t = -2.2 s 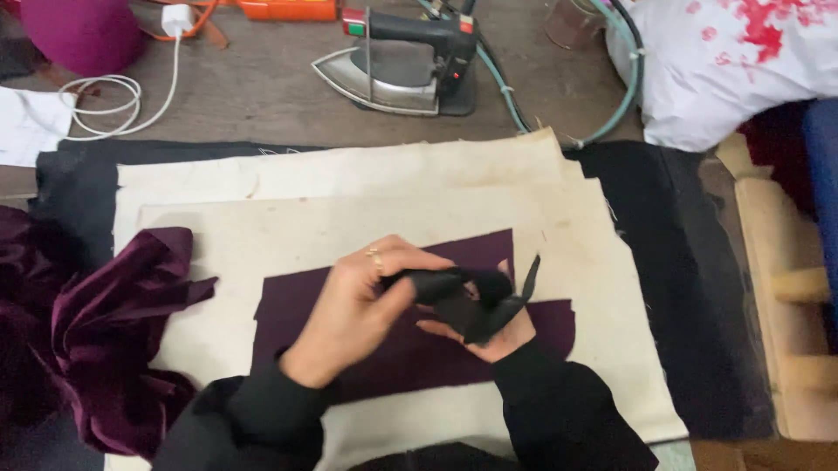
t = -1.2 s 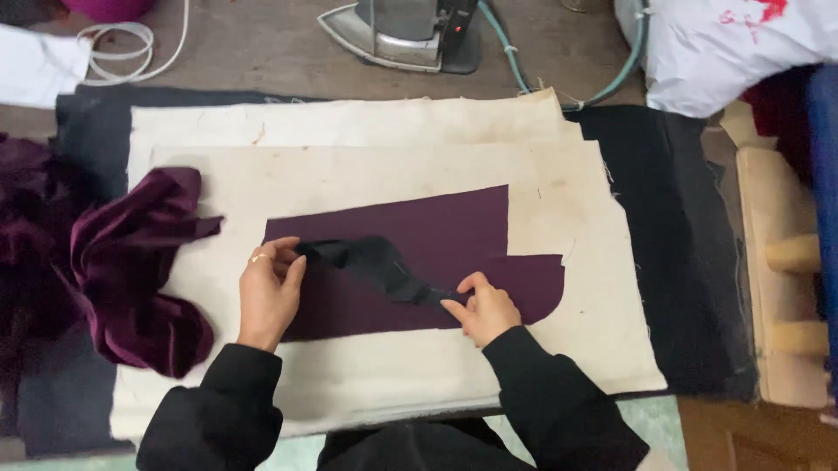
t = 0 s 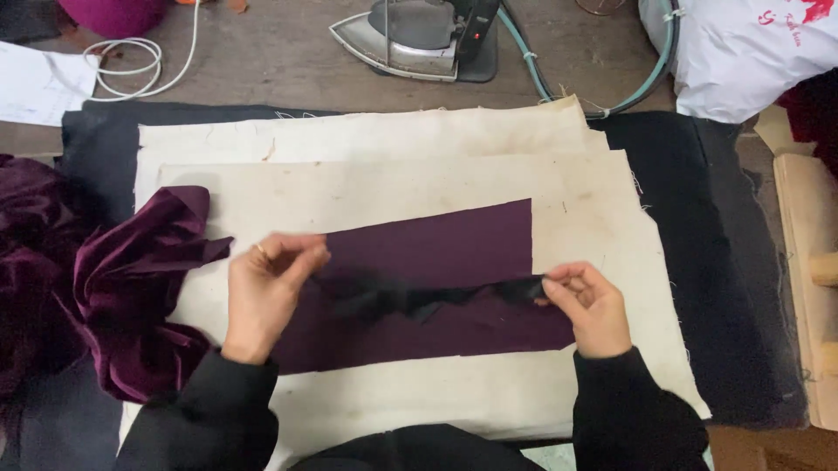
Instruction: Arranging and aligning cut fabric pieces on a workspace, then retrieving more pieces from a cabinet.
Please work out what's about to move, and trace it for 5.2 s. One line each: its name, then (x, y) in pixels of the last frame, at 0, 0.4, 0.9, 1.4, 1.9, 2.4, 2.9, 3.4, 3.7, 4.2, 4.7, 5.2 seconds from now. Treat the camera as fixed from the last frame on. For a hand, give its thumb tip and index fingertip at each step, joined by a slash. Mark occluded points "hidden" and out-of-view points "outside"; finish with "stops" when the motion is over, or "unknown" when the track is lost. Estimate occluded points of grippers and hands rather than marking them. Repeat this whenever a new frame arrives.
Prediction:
curved black fabric strip with chalk marks: (439, 296) (436, 273) (438, 277) (456, 282) (467, 289) (422, 333) (456, 314) (411, 307) (420, 285) (414, 299) (391, 302) (395, 312)
plain black fabric strip: hidden (362, 309) (367, 312) (322, 193) stops
left hand: (327, 251)/(323, 238) (320, 282)/(320, 272) (357, 295)/(341, 278) (393, 266)/(387, 216) (392, 292)/(395, 270) (331, 352)/(325, 342) (454, 332)/(457, 301) (380, 302)/(368, 269) (423, 319)/(429, 311) (385, 289)/(393, 283) (371, 326)/(360, 321) (384, 329)/(372, 328)
right hand: (546, 285)/(550, 275) (527, 271)/(530, 261) (530, 283)/(533, 274) (539, 297)/(539, 286) (554, 292)/(554, 280) (524, 306)/(521, 310) (467, 321)/(455, 288) (512, 317)/(495, 312) (515, 309)/(500, 315) (519, 271)/(508, 276) (409, 294)/(398, 262) (402, 283)/(403, 280)

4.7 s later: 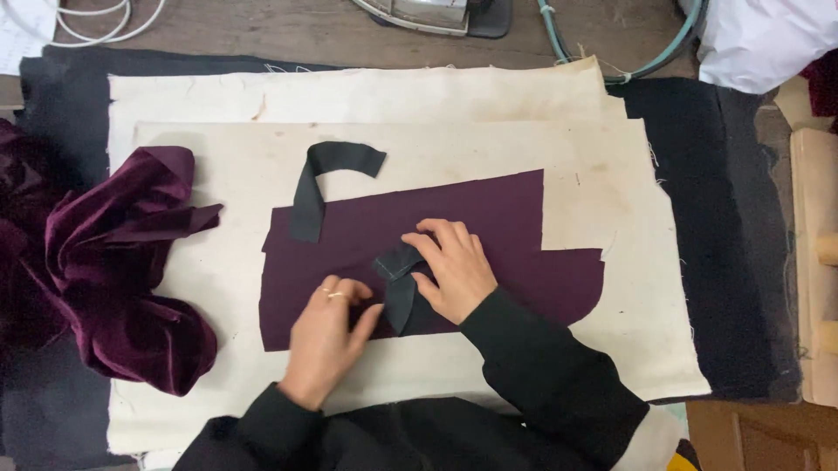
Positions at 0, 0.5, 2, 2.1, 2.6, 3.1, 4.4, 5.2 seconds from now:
curved black fabric strip with chalk marks: (399, 281) (401, 291) (428, 289) (430, 292) (445, 309) (430, 289) (425, 307) (406, 317)
left hand: (378, 307)/(366, 301) (391, 309)/(378, 308) (352, 293)/(357, 287) (351, 298)/(355, 288) (350, 301)/(360, 297) (340, 288)/(351, 271) (335, 305)/(337, 267) (315, 291)/(312, 261)
right hand: (418, 274)/(407, 240) (408, 260)/(410, 258) (523, 286)/(513, 274) (529, 284)/(517, 273) (545, 288)/(528, 292) (535, 281)/(522, 276) (542, 273)/(526, 270) (530, 293)/(530, 288)

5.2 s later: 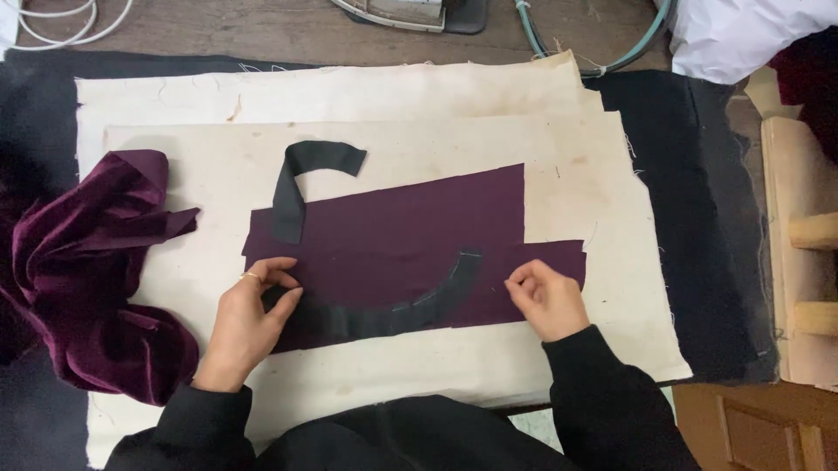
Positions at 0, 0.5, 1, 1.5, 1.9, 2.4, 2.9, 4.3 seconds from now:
curved black fabric strip with chalk marks: (390, 317) (385, 316) (382, 316) (385, 317) (397, 299) (402, 325) (404, 320) (399, 319)
left hand: (297, 294)/(293, 264) (283, 289)/(276, 266) (270, 296)/(261, 274) (279, 311)/(273, 281) (283, 320)/(285, 287) (297, 307)/(300, 273) (302, 283)/(299, 259) (288, 268)/(283, 246)
right hand: (513, 287)/(513, 282) (501, 295)/(501, 294) (506, 278)/(508, 272) (475, 257)/(482, 259) (509, 272)/(516, 273) (506, 273)/(512, 264) (505, 269)/(504, 258) (515, 262)/(513, 250)

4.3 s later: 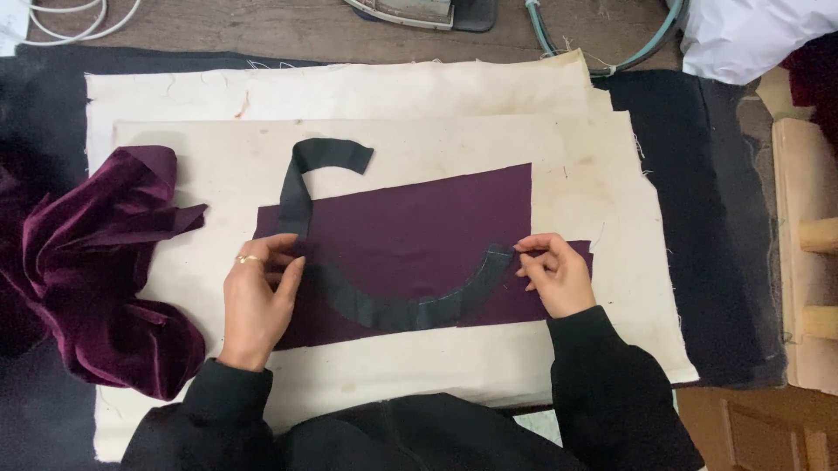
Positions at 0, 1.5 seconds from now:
curved black fabric strip with chalk marks: (406, 314) (436, 322)
left hand: (297, 262)/(292, 240) (386, 368)/(391, 323)
right hand: (522, 260)/(520, 248) (627, 324)/(612, 315)

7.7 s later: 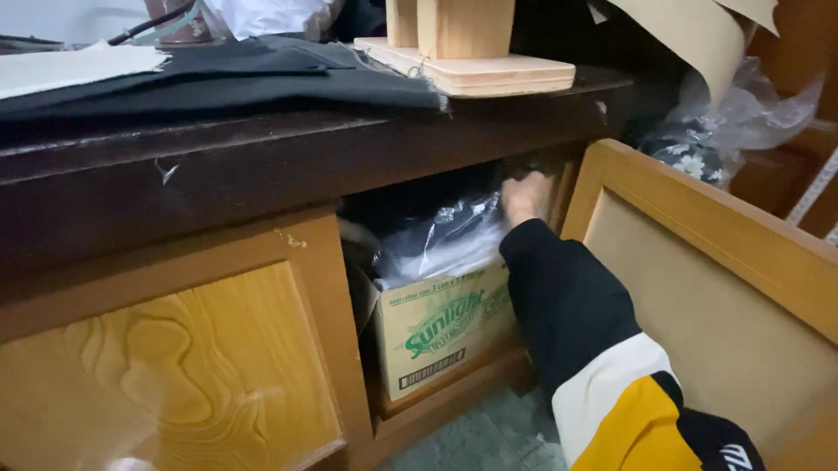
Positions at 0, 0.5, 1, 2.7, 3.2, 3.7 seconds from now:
clear plastic bag of dark fabric pieces: (432, 235) (446, 240) (490, 417) hidden hidden hidden
clear plastic bag of white fabric pieces: hidden hidden (461, 246) (543, 413) (435, 244) (435, 244)
wooden cabinet door: (720, 307) (720, 307) (720, 307) (720, 307) (720, 307) (659, 340)
right hand: (510, 176)/(518, 177) (488, 220)/(494, 209) (598, 352)/(580, 340) (649, 368)/(653, 388) (581, 296)/(567, 266) outside

